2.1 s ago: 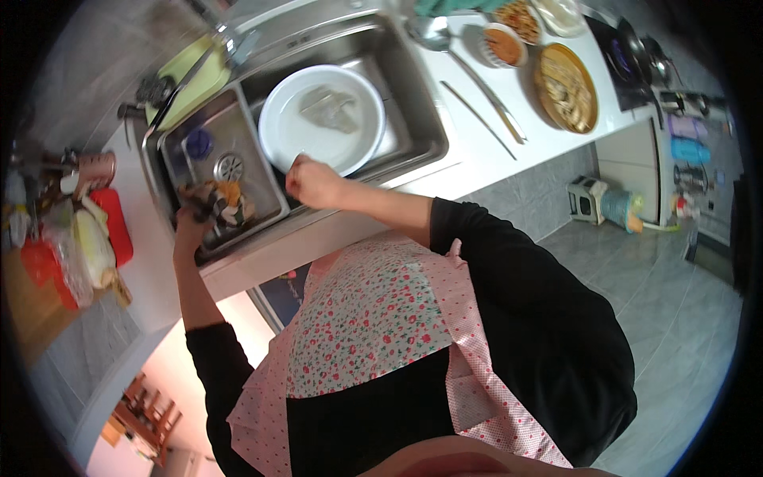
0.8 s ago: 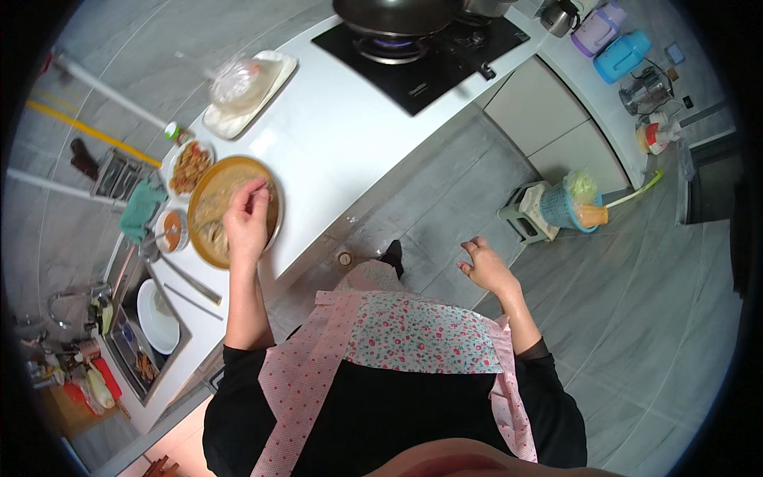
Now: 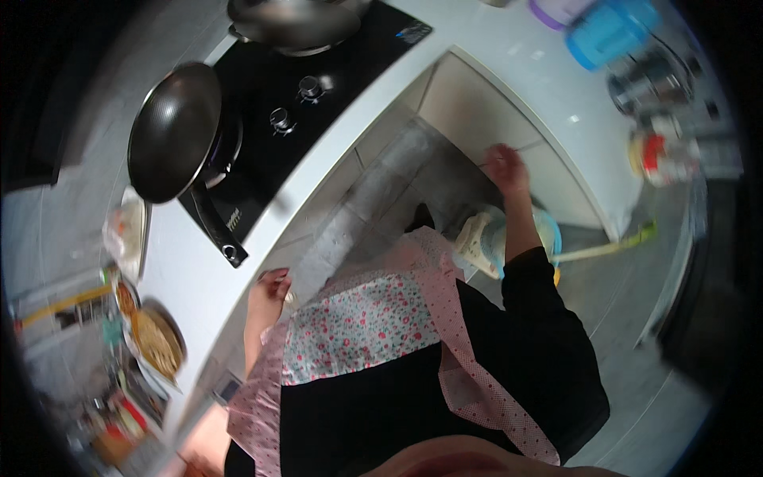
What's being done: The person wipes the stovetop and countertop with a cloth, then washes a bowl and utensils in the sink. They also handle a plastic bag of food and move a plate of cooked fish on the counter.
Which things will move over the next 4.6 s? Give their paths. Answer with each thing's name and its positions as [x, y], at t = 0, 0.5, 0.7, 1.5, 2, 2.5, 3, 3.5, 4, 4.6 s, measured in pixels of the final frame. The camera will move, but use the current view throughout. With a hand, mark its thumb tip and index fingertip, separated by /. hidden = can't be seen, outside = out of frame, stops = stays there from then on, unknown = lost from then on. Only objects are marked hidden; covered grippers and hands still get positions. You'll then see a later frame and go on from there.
cooking oil bottle with yellow cap and red label: hidden hidden hidden [457, 83] [458, 85] [459, 86] [484, 170] [358, 364] [205, 328] [189, 311]
beige cabinet door with black edge: [469, 107] [482, 117] [482, 123] [427, 114] [437, 92] [443, 85] [438, 133] [418, 243] hidden hidden
left hand: [288, 281]/[287, 272] [374, 256]/[368, 245] [393, 244]/[390, 233] [409, 150]/[406, 123] [408, 155]/[406, 139] [409, 159]/[407, 140] [438, 171]/[445, 143] [368, 333]/[324, 315] [246, 279]/[220, 296] [301, 383]/[288, 383]
right hand: [513, 152]/[504, 147] [555, 146]/[552, 134] [546, 156]/[542, 142] [424, 220]/[415, 213] [446, 93]/[444, 82] [471, 82]/[476, 81] [500, 148]/[502, 152] [383, 310]/[383, 290] [158, 340]/[155, 318] [150, 288]/[125, 277]

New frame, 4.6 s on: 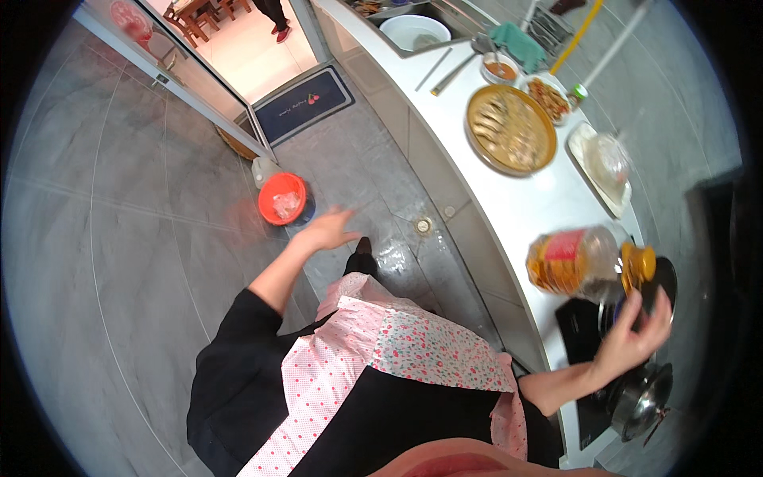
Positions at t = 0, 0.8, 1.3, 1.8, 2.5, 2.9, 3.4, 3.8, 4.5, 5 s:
left hand: [358, 237]/[354, 211] [247, 62]/[252, 51] [212, 19]/[214, 17] [237, 7]/[236, 5] [202, 15]/[200, 22] [211, 20]/[211, 30] [148, 66]/[149, 78] [171, 84]/[172, 98] [162, 236]/[170, 246] [163, 299]/[174, 306]

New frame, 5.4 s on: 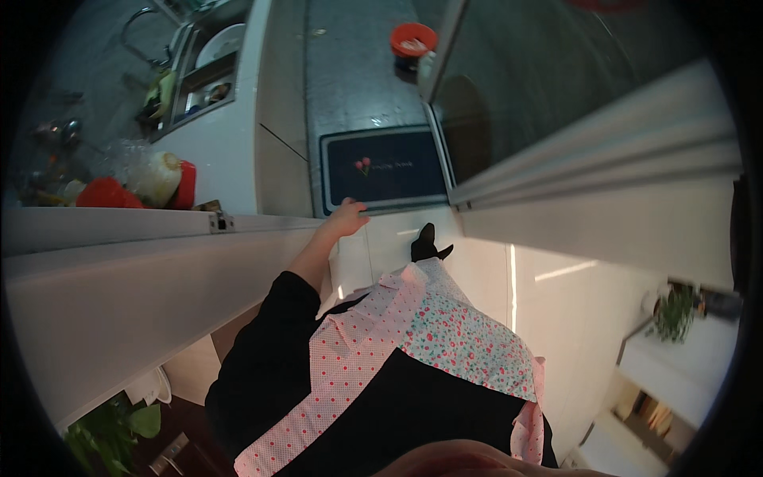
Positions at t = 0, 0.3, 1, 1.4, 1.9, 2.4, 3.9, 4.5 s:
left hand: [366, 221]/[363, 210] [335, 84]/[330, 78] outside outside outside unknown
right hand: [518, 370]/[521, 380] [508, 218]/[515, 224] outside outside outside outside outside unknown

